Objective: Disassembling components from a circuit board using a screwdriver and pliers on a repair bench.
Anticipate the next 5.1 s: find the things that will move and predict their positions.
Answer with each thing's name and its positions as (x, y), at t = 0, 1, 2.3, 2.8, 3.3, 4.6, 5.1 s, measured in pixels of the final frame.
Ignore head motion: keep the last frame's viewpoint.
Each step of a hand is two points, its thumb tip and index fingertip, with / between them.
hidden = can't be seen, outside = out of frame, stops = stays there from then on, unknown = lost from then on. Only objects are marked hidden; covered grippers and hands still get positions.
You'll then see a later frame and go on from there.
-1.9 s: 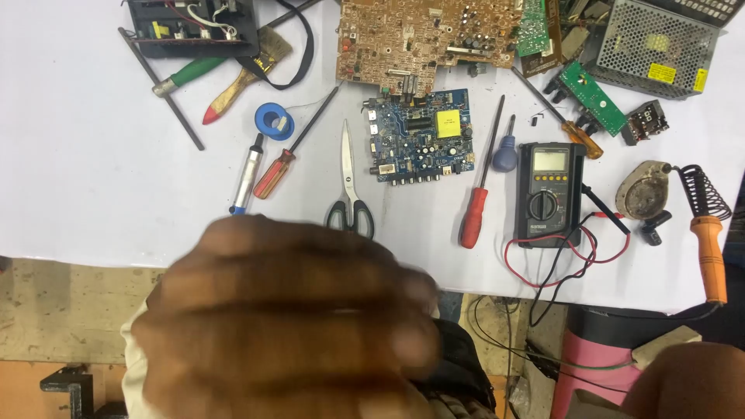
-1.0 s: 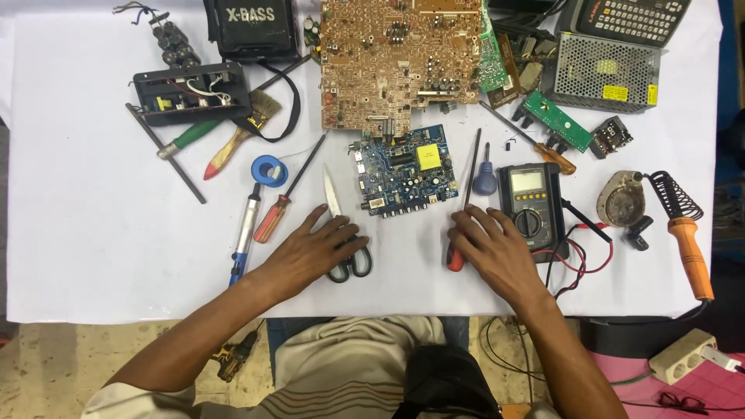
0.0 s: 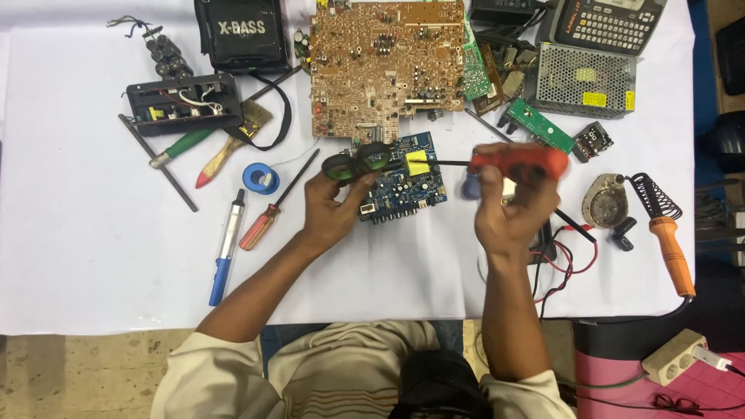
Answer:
scissors with black and green handles: (360, 166) (347, 199) (358, 202) (361, 202) (359, 200) (364, 204) (365, 206)
large screwdriver with red handle: (495, 162) (450, 165) (426, 149) (440, 157) (458, 165) (449, 172) (449, 171)
left hand: (369, 177)/(369, 174) (365, 187)/(364, 186) (371, 205)/(377, 185) (377, 200)/(380, 182) (375, 199)/(379, 182) (381, 200)/(385, 184) (383, 199)/(387, 182)
right hand: (485, 165)/(507, 150) (433, 168)/(457, 140) (412, 152)/(463, 99) (432, 167)/(497, 141) (438, 171)/(519, 156) (432, 172)/(512, 158) (428, 172)/(505, 160)

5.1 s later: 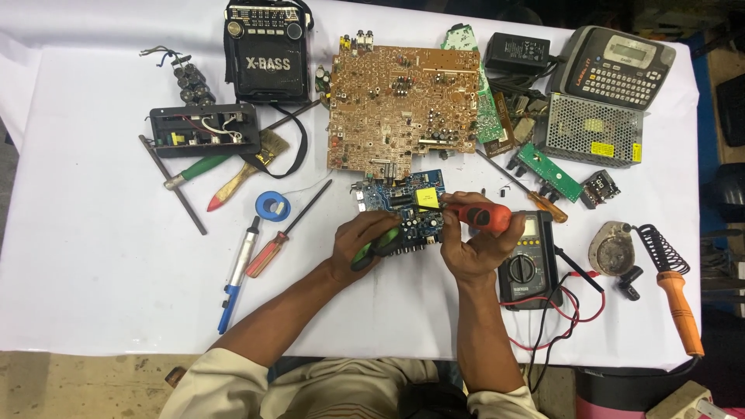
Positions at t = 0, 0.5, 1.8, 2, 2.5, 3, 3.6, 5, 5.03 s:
right hand: (441, 212)/(520, 210) (445, 216)/(521, 216) (454, 221)/(527, 221) (456, 222)/(531, 223) (456, 225)/(529, 229) (455, 227)/(527, 228) (464, 237)/(528, 237) (458, 232)/(528, 229) (459, 234)/(529, 230)

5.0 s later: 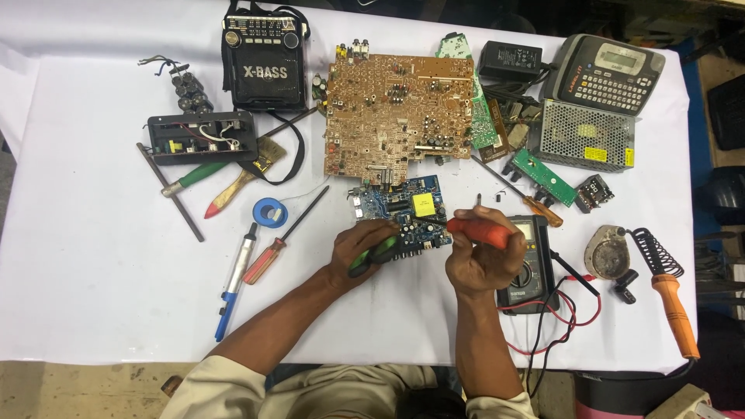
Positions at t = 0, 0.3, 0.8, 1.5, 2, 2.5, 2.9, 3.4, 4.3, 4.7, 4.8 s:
right hand: (456, 237)/(524, 233) (446, 228)/(522, 223) (449, 226)/(523, 221) (452, 235)/(521, 231) (453, 233)/(524, 225) (458, 234)/(525, 228) (454, 237)/(527, 227) (457, 232)/(529, 219) (450, 229)/(524, 228) stops

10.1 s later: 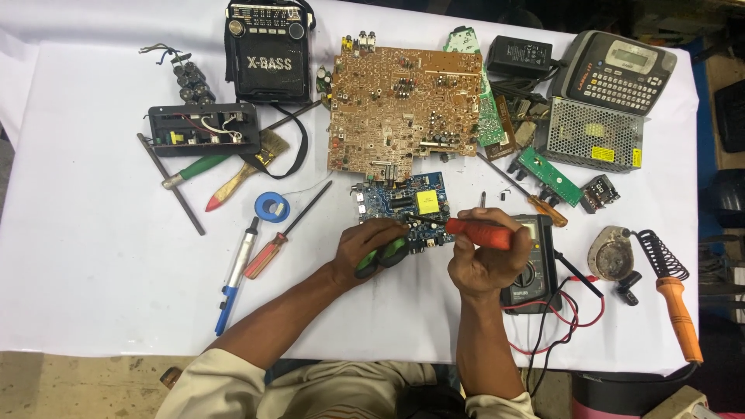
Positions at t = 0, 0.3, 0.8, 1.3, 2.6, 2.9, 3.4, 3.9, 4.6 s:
right hand: (461, 238)/(534, 227) (455, 240)/(532, 227) (456, 243)/(525, 234) (457, 241)/(524, 231) (486, 234)/(553, 223) (485, 238)/(553, 228) (485, 236)/(552, 229) (487, 238)/(554, 225) (477, 237)/(547, 227)

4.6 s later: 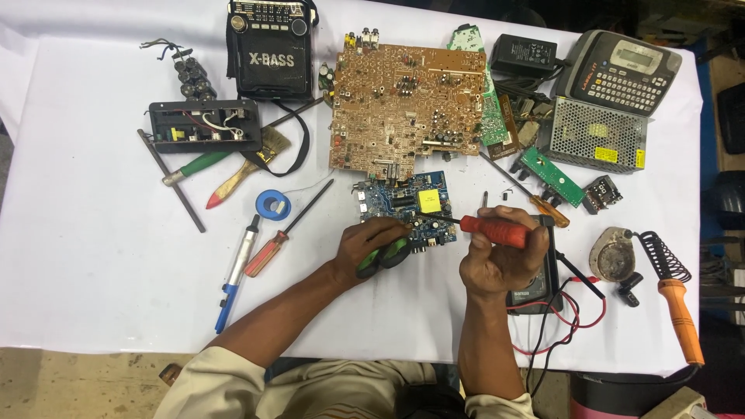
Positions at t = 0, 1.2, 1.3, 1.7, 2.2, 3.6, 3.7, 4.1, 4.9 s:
right hand: (479, 237)/(551, 228) (477, 246)/(542, 229) (482, 245)/(545, 232) (482, 243)/(541, 231) (491, 244)/(552, 231) (483, 244)/(547, 234) (485, 243)/(550, 233) (490, 253)/(552, 235) (493, 248)/(551, 234)

